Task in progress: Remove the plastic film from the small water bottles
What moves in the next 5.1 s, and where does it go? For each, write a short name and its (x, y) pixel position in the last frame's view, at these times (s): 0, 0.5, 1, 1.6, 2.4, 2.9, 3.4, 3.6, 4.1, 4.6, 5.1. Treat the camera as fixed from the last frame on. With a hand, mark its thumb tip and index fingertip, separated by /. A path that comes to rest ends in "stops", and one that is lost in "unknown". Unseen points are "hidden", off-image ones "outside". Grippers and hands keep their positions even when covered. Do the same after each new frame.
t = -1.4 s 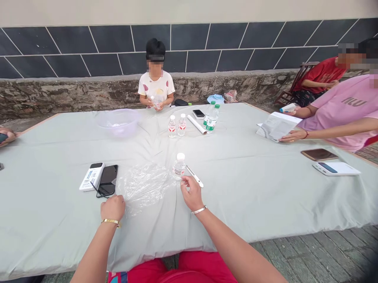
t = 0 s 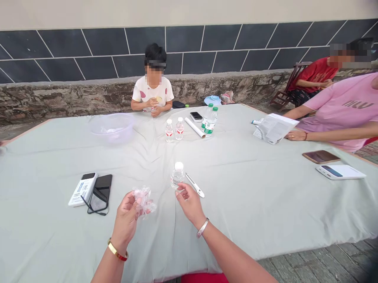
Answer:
clear plastic film: (144, 201) (149, 200) (151, 198) (141, 187) hidden hidden hidden hidden hidden hidden hidden
small water bottle with red label: (178, 175) (166, 152) (163, 133) (161, 115) stops
small film-wrapped water bottle: hidden (146, 118) (146, 118) (146, 118) (146, 122) (141, 132) (155, 206) (161, 218) (154, 224) (144, 225) (148, 225)
white utility knife: (196, 186) (196, 186) (196, 186) (196, 186) (196, 186) (196, 186) (196, 186) (196, 186) (180, 181) (197, 214) (198, 189)
left hand: (143, 199)/(141, 193) (147, 195)/(148, 201) (148, 192)/(149, 197) (142, 181)/(139, 182) (126, 152)/(125, 150) unknown
right hand: (174, 195)/(174, 187) (164, 162)/(171, 155) unknown

